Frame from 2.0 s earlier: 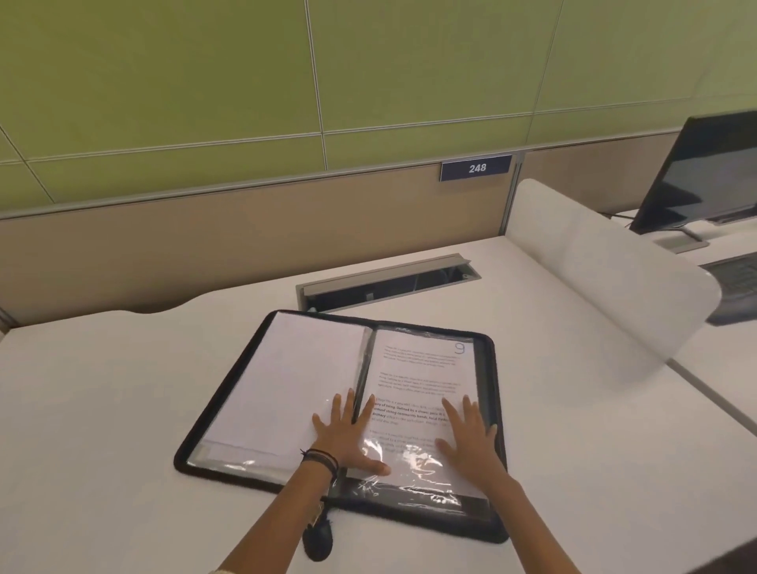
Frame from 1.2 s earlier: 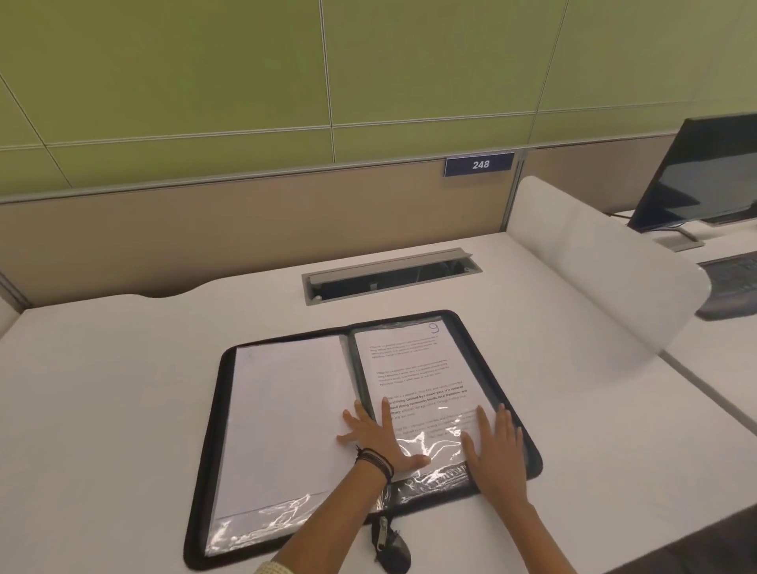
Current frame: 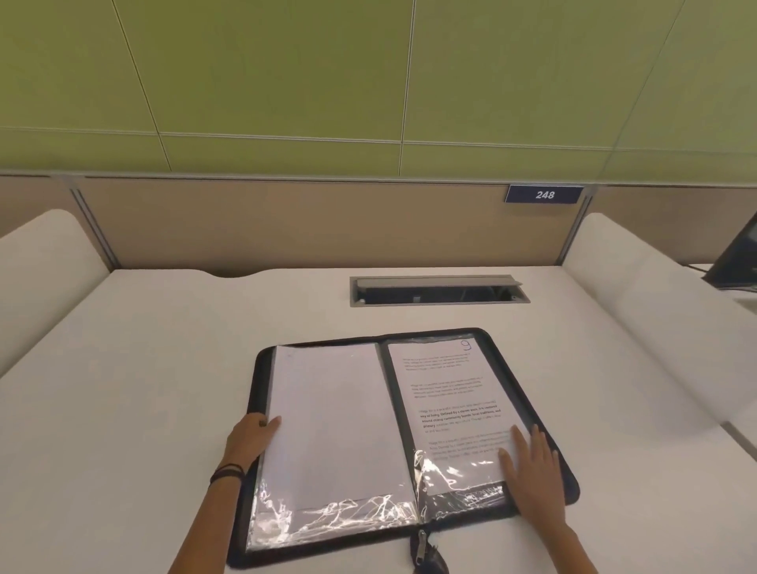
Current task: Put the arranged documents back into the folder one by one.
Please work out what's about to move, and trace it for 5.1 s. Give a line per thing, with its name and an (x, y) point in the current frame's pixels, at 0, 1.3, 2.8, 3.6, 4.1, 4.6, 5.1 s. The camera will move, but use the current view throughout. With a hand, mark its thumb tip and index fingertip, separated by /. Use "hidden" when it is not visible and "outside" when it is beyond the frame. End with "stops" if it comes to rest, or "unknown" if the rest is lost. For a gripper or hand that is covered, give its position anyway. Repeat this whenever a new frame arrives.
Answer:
left hand: (277, 416)/(262, 432) (426, 339)/(421, 349) (418, 431)/(410, 390) (366, 361)/(378, 363) (381, 358)/(382, 343) (415, 367)/(415, 356) (356, 389)/(352, 385)
right hand: (502, 450)/(517, 429) (476, 414)/(461, 407) (485, 446)/(522, 424) (460, 412)/(442, 405) (436, 426)/(422, 417) (432, 437)/(419, 421) (475, 439)/(509, 425)

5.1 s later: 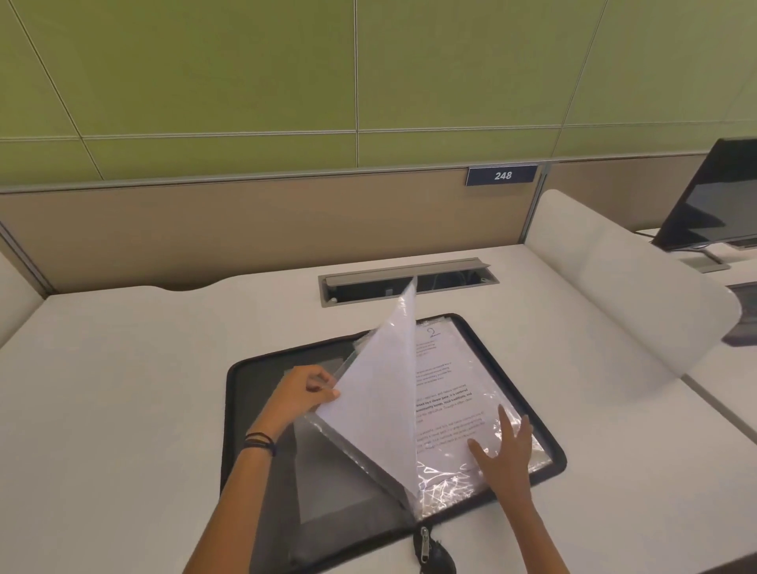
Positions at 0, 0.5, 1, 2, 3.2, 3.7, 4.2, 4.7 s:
left hand: (339, 395)/(333, 391) (295, 402)/(281, 373) (334, 371)/(340, 355) (289, 360)/(297, 361) (308, 374)/(299, 361) (336, 369)/(342, 360) (308, 347)/(307, 347) (297, 363)/(285, 342)
right hand: (464, 428)/(494, 407) (461, 420)/(500, 387) (433, 405)/(446, 379) (467, 444)/(503, 406) (461, 442)/(490, 402) (423, 440)/(432, 391) (393, 434)/(382, 417) (470, 445)/(506, 408)

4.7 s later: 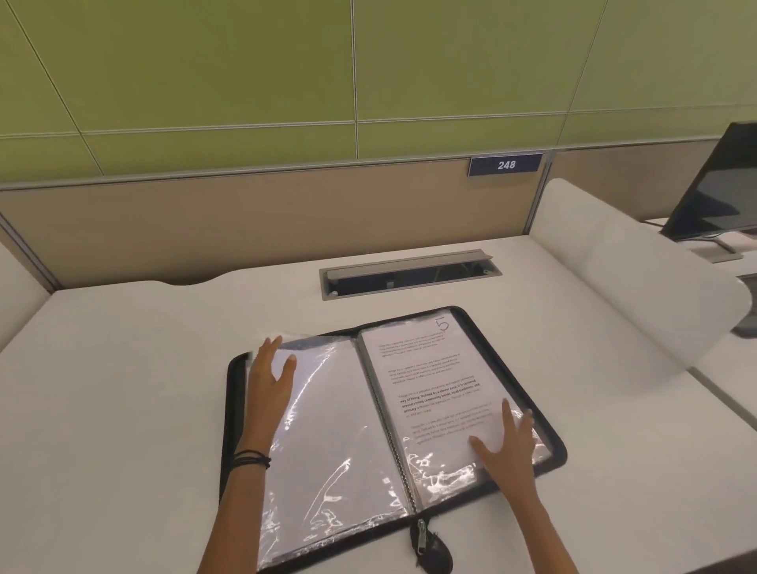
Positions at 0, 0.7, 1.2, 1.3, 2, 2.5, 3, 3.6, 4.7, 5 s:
left hand: (294, 356)/(282, 335) (423, 367)/(420, 356) (404, 387)/(413, 360) (407, 390)/(422, 372) (426, 357)/(422, 356) (410, 386)/(424, 369) (424, 379)/(416, 358) (416, 381)/(419, 364) (270, 404)/(269, 396) (238, 437)/(214, 431)
right hand: (469, 438)/(506, 402) (441, 446)/(434, 404) (463, 429)/(501, 396) (464, 428)/(508, 393) (457, 422)/(448, 404) (472, 429)/(503, 393) (462, 412)/(445, 408) (486, 439)/(504, 389) (523, 441)/(525, 424) (530, 460)/(548, 422)

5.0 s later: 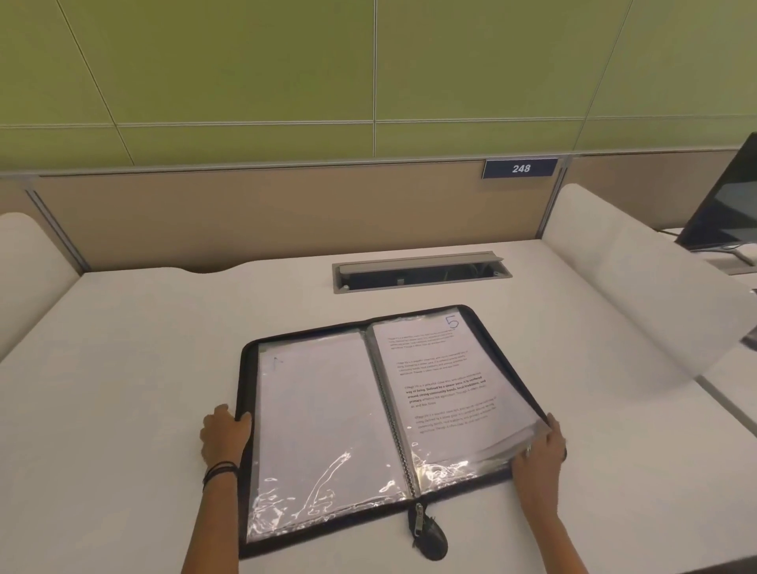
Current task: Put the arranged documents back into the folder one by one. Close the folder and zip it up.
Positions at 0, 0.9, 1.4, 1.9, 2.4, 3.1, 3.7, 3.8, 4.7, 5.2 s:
maroon and black zip folder with document sleeves: (390, 412) (379, 398) (389, 391) (424, 370) (450, 380) (446, 380) (448, 388) (448, 388) (442, 390) (425, 390)
left hand: (248, 417)/(226, 410) (231, 370)/(231, 353) (324, 329)/(332, 304) (393, 381)/(405, 361) (395, 464)/(385, 466) (385, 490)/(383, 488) (385, 492)/(384, 493) (386, 491)/(382, 493) (363, 488)/(349, 490) (324, 474)/(312, 478)
right hand: (529, 455)/(548, 420) (541, 432)/(524, 439) (490, 438)/(485, 420) (493, 420)/(456, 406) (496, 442)/(485, 427) (383, 490)/(387, 506) (388, 492)/(395, 504) (387, 491)/(393, 496) (448, 483)/(456, 500) (471, 518)/(483, 515)

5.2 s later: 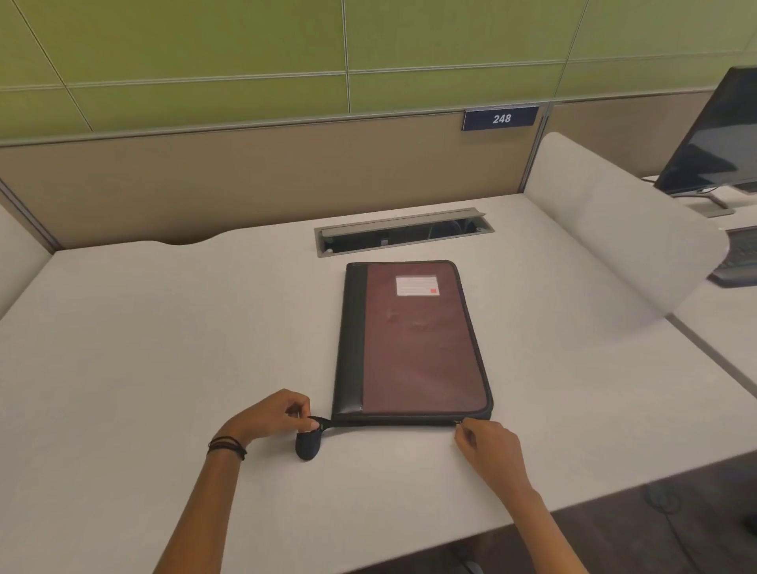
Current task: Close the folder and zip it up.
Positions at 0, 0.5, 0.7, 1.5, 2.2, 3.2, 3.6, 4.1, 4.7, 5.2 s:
maroon and black zip folder with document sleeves: (410, 341) (400, 342) (396, 341) (395, 339) (387, 345) (375, 342) (375, 342) (375, 341) (374, 341) (367, 343)
left hand: (318, 424)/(306, 428) (295, 409)/(283, 414) (283, 395)/(274, 400) (463, 417)/(451, 389) (438, 425)/(439, 379) (371, 446)/(398, 409) (333, 432)/(368, 400) (309, 423)/(338, 390) (275, 437)/(315, 388) (240, 428)/(287, 386)
right hand: (458, 453)/(468, 448) (476, 418)/(490, 434) (474, 409)/(489, 425) (473, 414)/(472, 417) (454, 432)/(461, 430) (435, 421)/(440, 414) (436, 414)/(431, 405) (431, 410)/(426, 401) (436, 411)/(429, 397) (452, 410)/(448, 402)

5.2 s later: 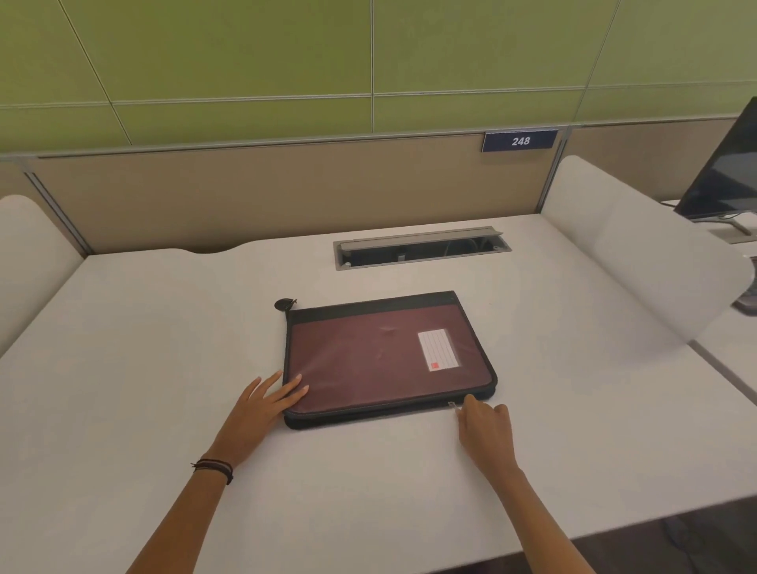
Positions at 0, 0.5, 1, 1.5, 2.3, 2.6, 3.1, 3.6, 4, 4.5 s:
maroon and black zip folder with document sleeves: (384, 356) (382, 357) (378, 356) (376, 358) (367, 359) (357, 367) (348, 373) (339, 371) stops
left hand: (257, 436)/(304, 396) (265, 391)/(290, 369) (419, 388)/(434, 374) (460, 409)/(452, 362) (428, 420)/(437, 398) (394, 450)/(429, 414) (355, 455)/(396, 421) (327, 432)/(356, 416) (318, 459)/(353, 404) (330, 432)/(348, 406)
right hand: (467, 428)/(465, 420) (490, 410)/(488, 421) (488, 418)/(488, 426) (479, 411)/(480, 416) (486, 418)/(487, 420) (474, 407)/(478, 415) (462, 414)/(465, 407) (450, 414)/(453, 409) (453, 403)/(457, 399) (460, 388)/(464, 385)

